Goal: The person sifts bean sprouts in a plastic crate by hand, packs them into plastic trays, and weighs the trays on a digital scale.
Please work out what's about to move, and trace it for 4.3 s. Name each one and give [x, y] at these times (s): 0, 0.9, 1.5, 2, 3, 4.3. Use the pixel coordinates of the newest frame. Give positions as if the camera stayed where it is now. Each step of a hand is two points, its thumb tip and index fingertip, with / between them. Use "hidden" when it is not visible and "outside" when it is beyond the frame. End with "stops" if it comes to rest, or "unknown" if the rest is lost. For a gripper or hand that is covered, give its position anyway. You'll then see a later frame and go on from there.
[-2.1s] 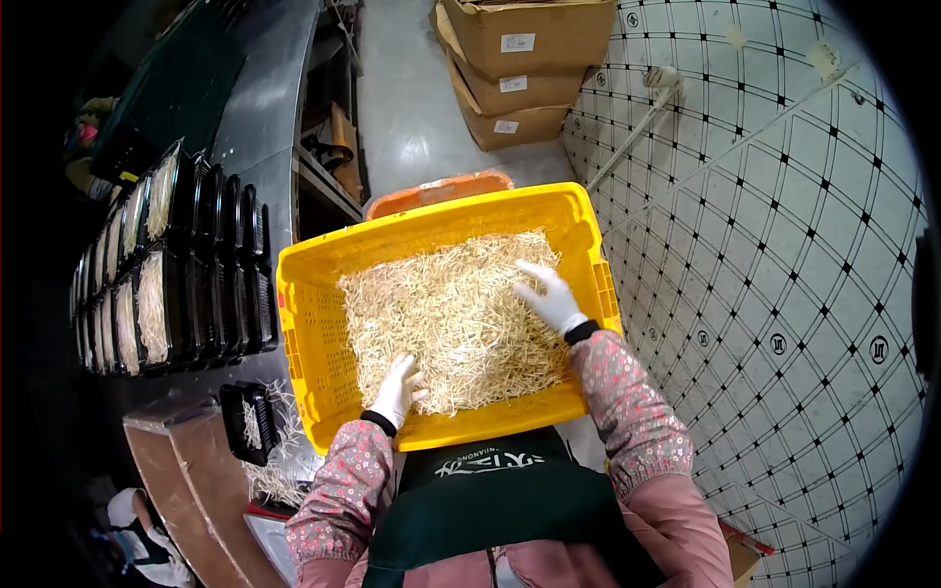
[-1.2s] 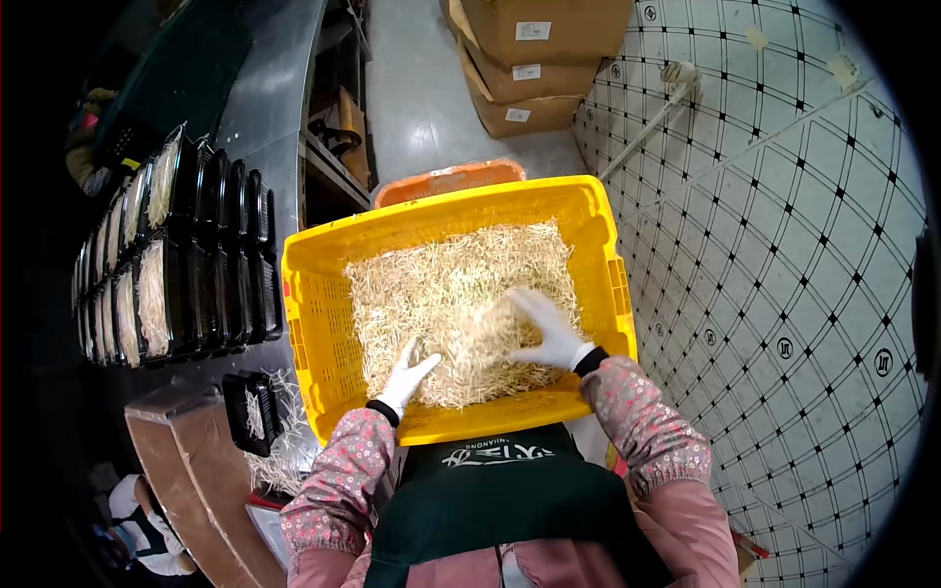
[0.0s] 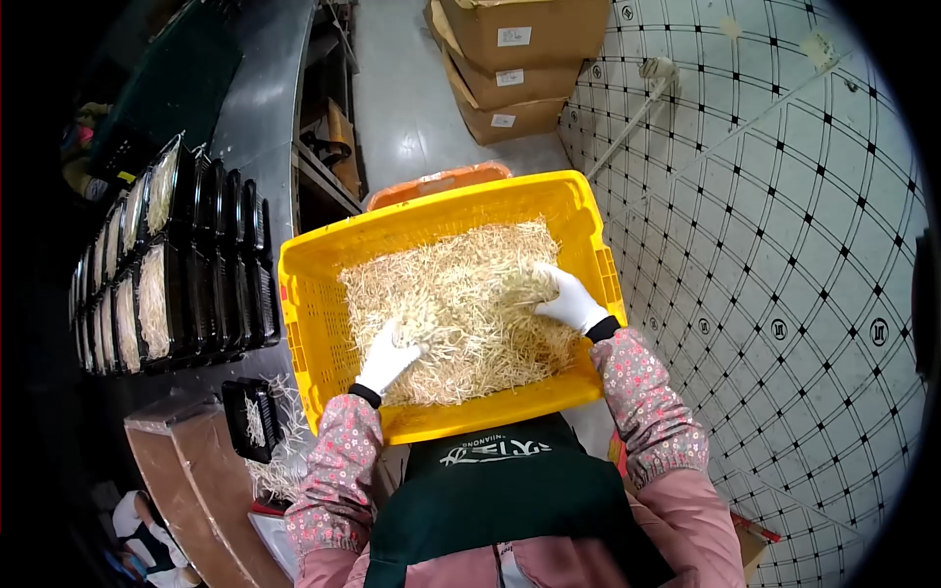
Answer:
handful of bean sprouts: hidden hidden hidden hidden [493, 307] [370, 354]
left hand: [426, 350]/[408, 314] [461, 346]/[436, 327] [436, 327]/[435, 323] [418, 297]/[395, 283] [439, 377]/[449, 343] [256, 480]/[241, 468]
right hand: [533, 308]/[530, 266] [471, 354]/[475, 317] [460, 310]/[464, 294] [452, 267]/[462, 244] [511, 328]/[507, 290] [387, 379]/[355, 339]

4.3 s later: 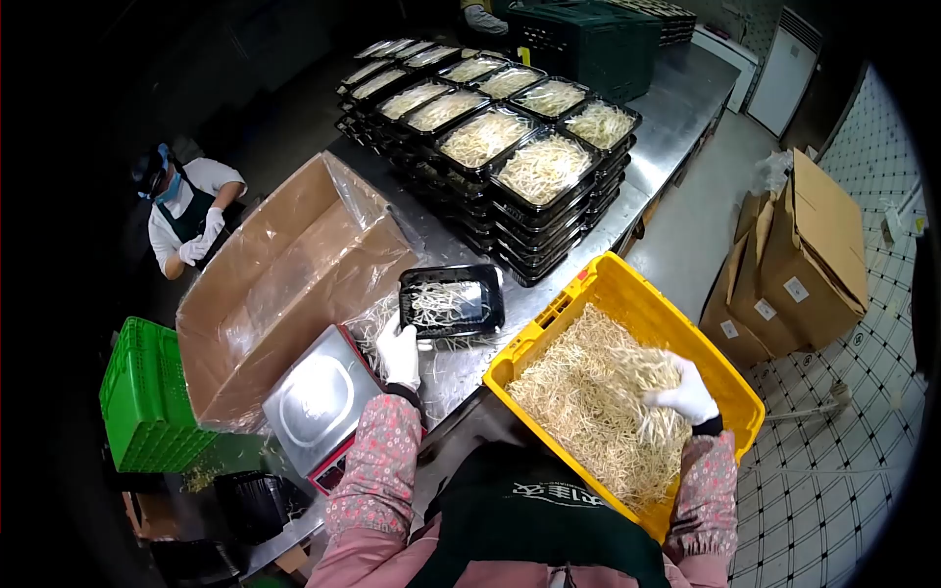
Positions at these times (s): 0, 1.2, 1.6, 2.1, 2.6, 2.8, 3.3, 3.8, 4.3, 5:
black plastic tray: [450, 301] [299, 390] [291, 393] [303, 385] stops
black plastic tray: hidden [233, 504] [233, 504] [233, 504] [233, 504] [233, 504] [238, 508] [259, 414] [236, 477] [236, 458]
handful of bean sprouts: [647, 379] [313, 381] [299, 390] [312, 386] [304, 361] [299, 352] [309, 316] [265, 420] [244, 472] [247, 453]
left hand: [410, 328]/[409, 307] [316, 397]/[296, 371] [285, 414]/[256, 391] [288, 409]/[280, 393] [271, 430]/[251, 414] [234, 486]/[213, 485] [250, 529]/[244, 523] [264, 458]/[259, 447] [253, 510]/[247, 501] [257, 492]/[246, 485]
right hand: [645, 402]/[642, 362] [300, 379]/[285, 354] [304, 391]/[284, 363] [314, 392]/[288, 373] [294, 370]/[285, 355] [289, 366]/[281, 352] [289, 330]/[283, 314] [253, 412]/[227, 393] [295, 410]/[280, 391] [306, 408]/[322, 400]

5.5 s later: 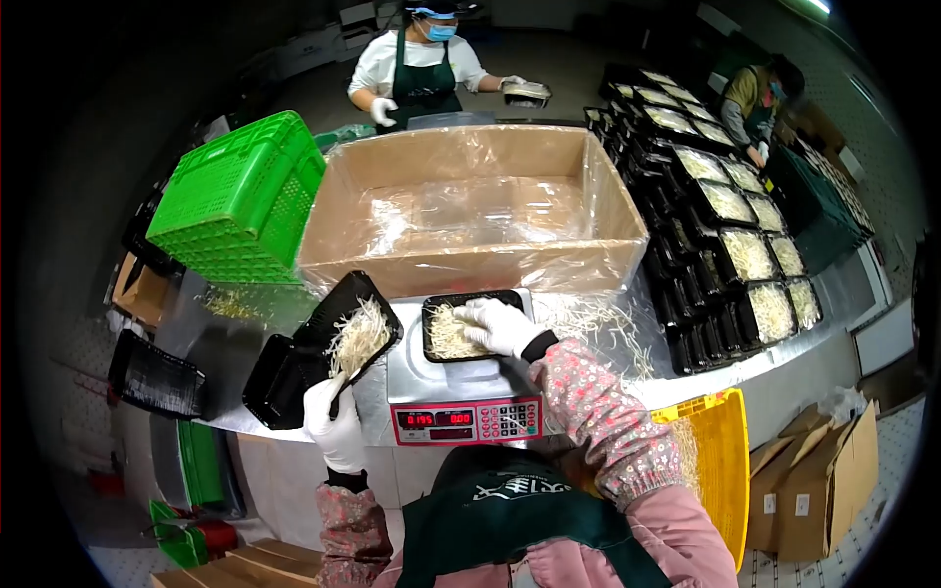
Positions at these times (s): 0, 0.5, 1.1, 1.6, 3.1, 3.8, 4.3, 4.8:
black plastic tray: [347, 329] [453, 262] [355, 324] [390, 309] [646, 340] stops
handful of bean sprouts: [359, 337] [455, 268] [422, 293] [393, 316] [646, 342] stops
left hand: [346, 389]/[341, 376] [421, 324]/[417, 306] [346, 383]/[338, 370] [372, 382]/[367, 368] [633, 519]/[652, 500] [626, 521]/[651, 510] [664, 531]/[675, 515] [645, 512]/[659, 497]
right hand: [470, 329]/[461, 308] [650, 337]/[667, 324] [603, 302]/[609, 292] [538, 321]/[535, 306] [646, 544]/[658, 525] [631, 556]/[661, 535] [660, 548]/[675, 542] [647, 566]/[657, 563]

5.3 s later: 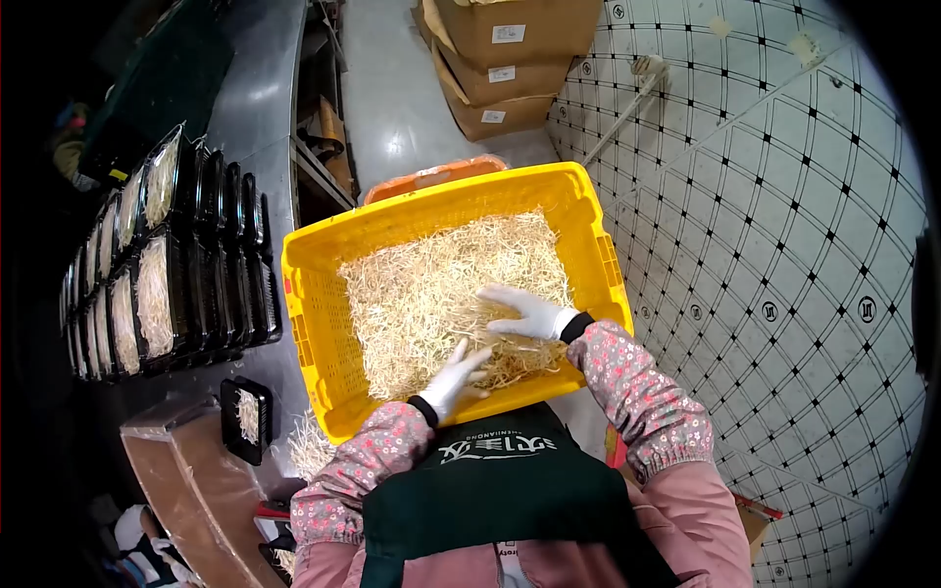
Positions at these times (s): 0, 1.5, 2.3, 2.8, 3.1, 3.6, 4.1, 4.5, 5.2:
black plastic tray: [246, 419] [246, 419] [246, 419] [250, 417] [254, 425] [255, 454] stops
handful of bean sprouts: hidden hidden [310, 343] [253, 418] [263, 425] [265, 448] stops
left hand: [483, 350]/[466, 339] [409, 362]/[396, 345] [273, 471]/[278, 464] [265, 455]/[267, 446] [270, 462]/[267, 453] [276, 487]/[277, 481] [280, 487]/[282, 480] [279, 487]/[280, 478] outside
right hand: [491, 331]/[481, 294] [491, 335]/[485, 271] [304, 394]/[276, 358] [235, 426]/[214, 428] [256, 439]/[235, 435] [260, 453]/[258, 457] [257, 474]/[259, 472] [261, 455]/[266, 462] [225, 445]/[217, 442]

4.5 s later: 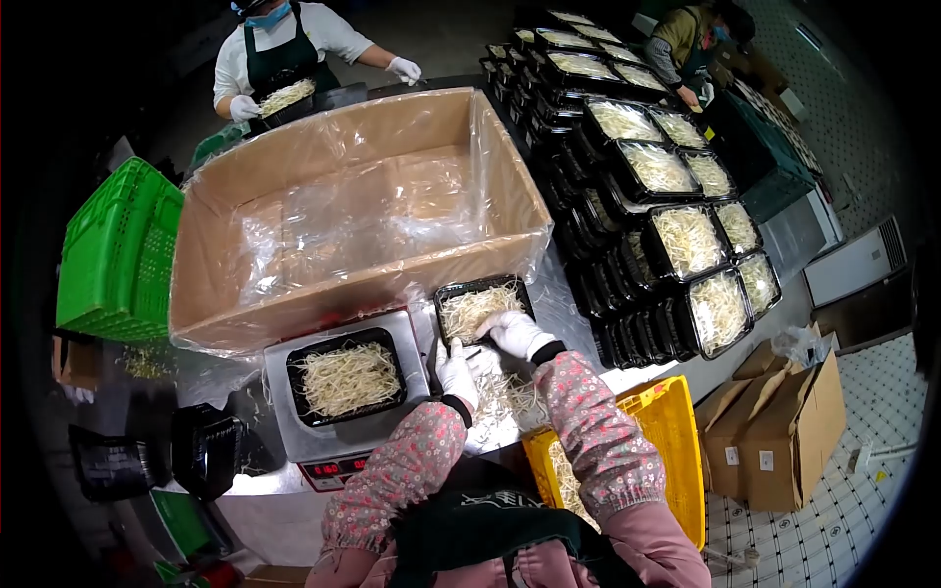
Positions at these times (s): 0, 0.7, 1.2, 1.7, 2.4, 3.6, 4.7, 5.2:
black plastic tray: [206, 450] [206, 450] [152, 453] [480, 276] [456, 272] stops
left hand: [455, 341]/[455, 335] [199, 451]/[181, 442] [182, 462]/[173, 463] [507, 327]/[520, 308] [569, 444]/[569, 414] [616, 437]/[623, 428] [575, 449]/[581, 432] [604, 497]/[596, 483]
right hand: [496, 328]/[483, 330] [533, 310]/[527, 293] [580, 352]/[576, 335] [665, 432]/[667, 421] [586, 442]/[592, 438] [625, 455]/[627, 449] [610, 504]/[617, 500] [594, 503]/[602, 494]

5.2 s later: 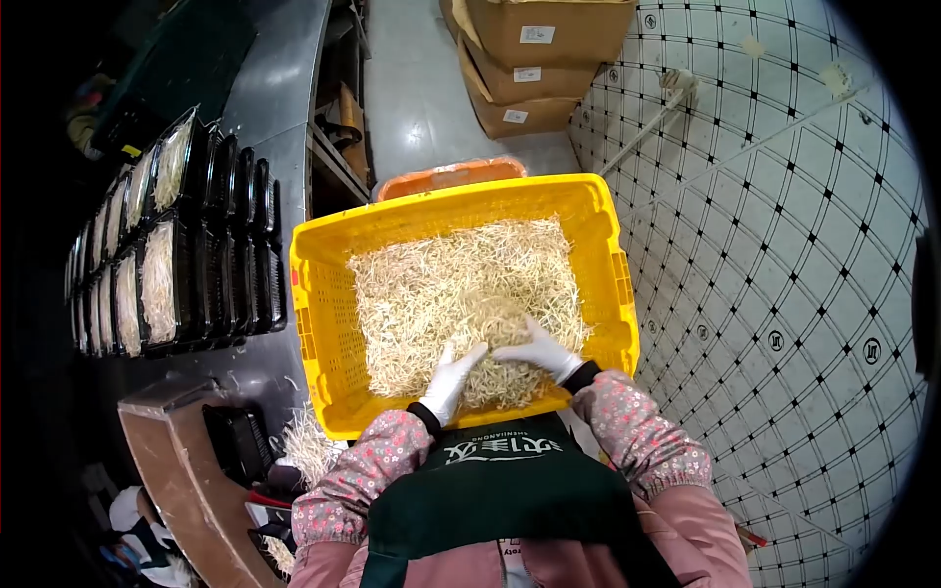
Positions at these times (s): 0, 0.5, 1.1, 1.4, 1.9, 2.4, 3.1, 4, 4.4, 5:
left hand: [483, 347]/[472, 336] [460, 352]/[445, 340] [466, 341]/[448, 335] [478, 390]/[476, 364] [482, 337]/[476, 319] [444, 268]/[432, 252] [448, 293]/[431, 282] [479, 352]/[469, 333] [485, 353]/[479, 325] [492, 373]/[480, 344]
right hand: [494, 355]/[502, 316] [521, 343]/[536, 312] [527, 292]/[543, 276] [492, 368]/[482, 342] [479, 313]/[482, 303] [475, 256]/[479, 247] [481, 272]/[487, 260] [478, 335]/[478, 328] [507, 316]/[497, 299] [491, 360]/[483, 332]

